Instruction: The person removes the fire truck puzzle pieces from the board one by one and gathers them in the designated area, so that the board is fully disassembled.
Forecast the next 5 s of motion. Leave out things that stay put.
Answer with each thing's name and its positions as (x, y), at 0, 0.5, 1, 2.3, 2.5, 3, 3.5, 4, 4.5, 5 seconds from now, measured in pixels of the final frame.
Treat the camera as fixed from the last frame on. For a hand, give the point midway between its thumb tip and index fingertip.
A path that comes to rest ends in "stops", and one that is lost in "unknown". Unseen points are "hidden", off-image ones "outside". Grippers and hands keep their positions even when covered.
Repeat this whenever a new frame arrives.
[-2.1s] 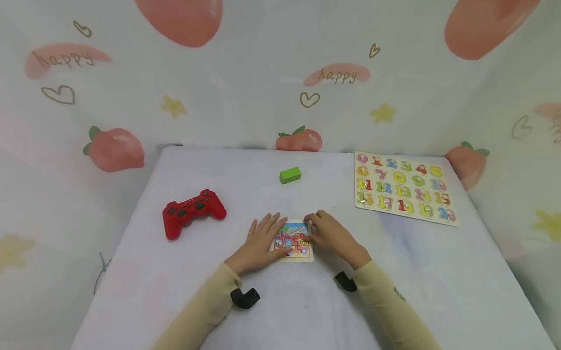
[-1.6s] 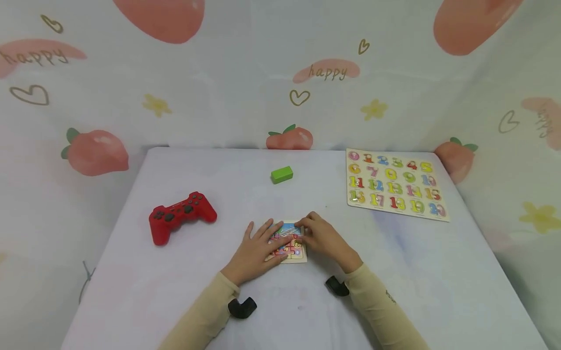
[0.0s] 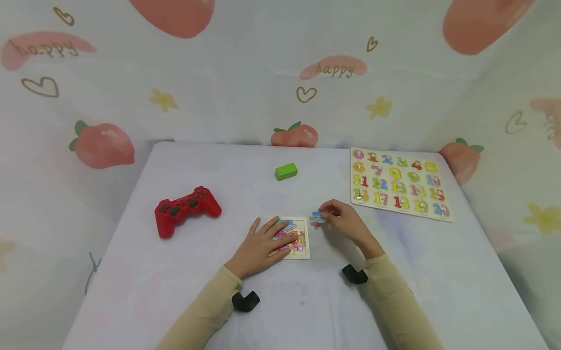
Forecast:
blue sky and ladder puzzle piece: (317, 218) (357, 226) stops
right hand: (319, 214) (360, 222) (361, 223) (303, 238) (299, 239) (300, 239) (300, 238) (300, 233) stops

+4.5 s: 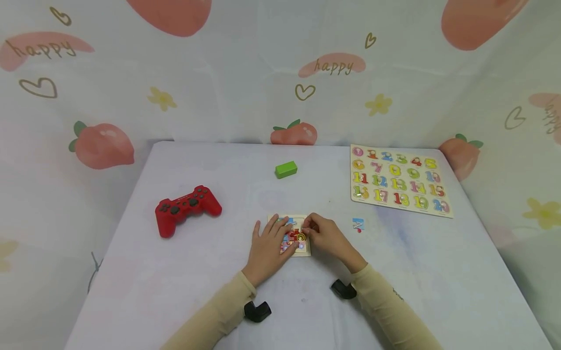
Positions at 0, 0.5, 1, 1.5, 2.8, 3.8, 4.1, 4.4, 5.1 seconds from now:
red puzzle piece with yellow hose: (300, 236) (300, 236) (304, 233) (356, 237) (359, 240) stops
rear wheel corner puzzle piece: (301, 247) (301, 247) (301, 247) (301, 247) (301, 247) (301, 247) (301, 246) (300, 244) (315, 242)
right hand: (301, 231) (302, 231) (309, 229) (359, 233) (355, 233) (300, 248) (300, 248) (300, 248) (318, 241)

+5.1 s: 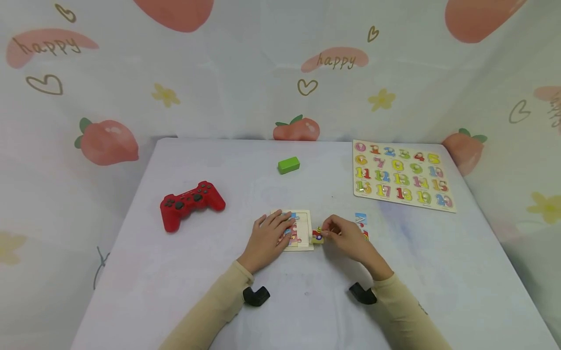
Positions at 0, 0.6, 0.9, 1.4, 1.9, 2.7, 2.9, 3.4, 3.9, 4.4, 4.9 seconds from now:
rear wheel corner puzzle piece: (318, 236) (365, 253) stops
blue puzzle piece with green tab: (294, 217) (294, 217) (294, 217) (294, 217) (294, 217) (291, 218) (292, 218) (290, 218) (289, 217) (289, 217) (324, 210)
right hand: (321, 235) (367, 251) (366, 252) (367, 251) (318, 227) (294, 223) (294, 224) (294, 222) (294, 215) (293, 214) (328, 206)

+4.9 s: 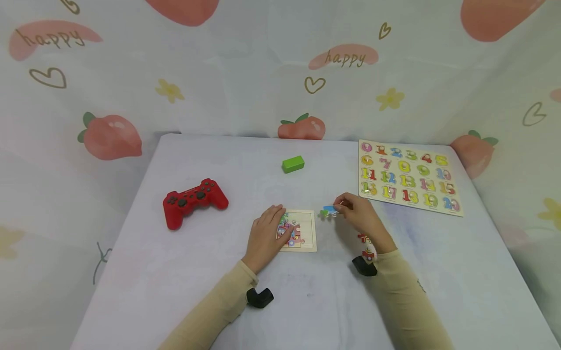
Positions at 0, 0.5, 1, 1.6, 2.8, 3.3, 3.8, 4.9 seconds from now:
blue puzzle piece with green tab: (329, 211) (345, 219) stops
right hand: (333, 207) (350, 215) (348, 220) (344, 217) (294, 231) (294, 231) (295, 228) (295, 226)

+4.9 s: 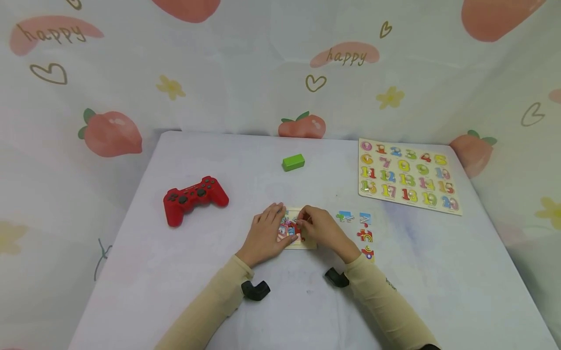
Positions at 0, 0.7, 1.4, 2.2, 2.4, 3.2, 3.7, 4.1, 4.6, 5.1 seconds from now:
red truck window puzzle piece: (294, 229) (294, 229) (294, 230) (344, 230) stops
right hand: (295, 224) (295, 224) (296, 224) (346, 225) (348, 228) (333, 229) (298, 240) (297, 240) (295, 238) (311, 231)

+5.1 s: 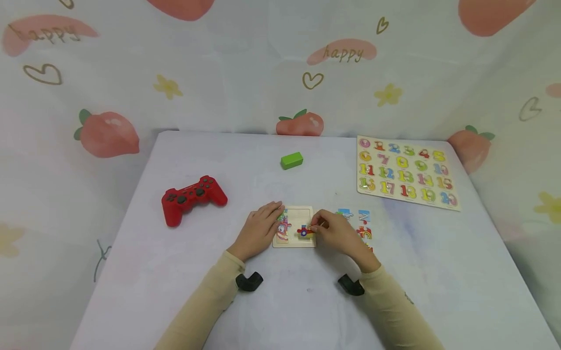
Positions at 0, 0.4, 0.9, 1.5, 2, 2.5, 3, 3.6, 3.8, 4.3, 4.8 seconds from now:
front wheel puzzle piece: (304, 232) (344, 243) (345, 248) stops
green tree corner puzzle piece: (283, 215) (283, 215) (283, 215) (283, 215) (283, 215) (281, 214) (281, 215) (282, 210) (299, 201) (325, 202) (322, 209)
right hand: (310, 230) (349, 240) (350, 246) (323, 230) (283, 220) (283, 221) (281, 210) (285, 206) (300, 197) (328, 198) (323, 205)

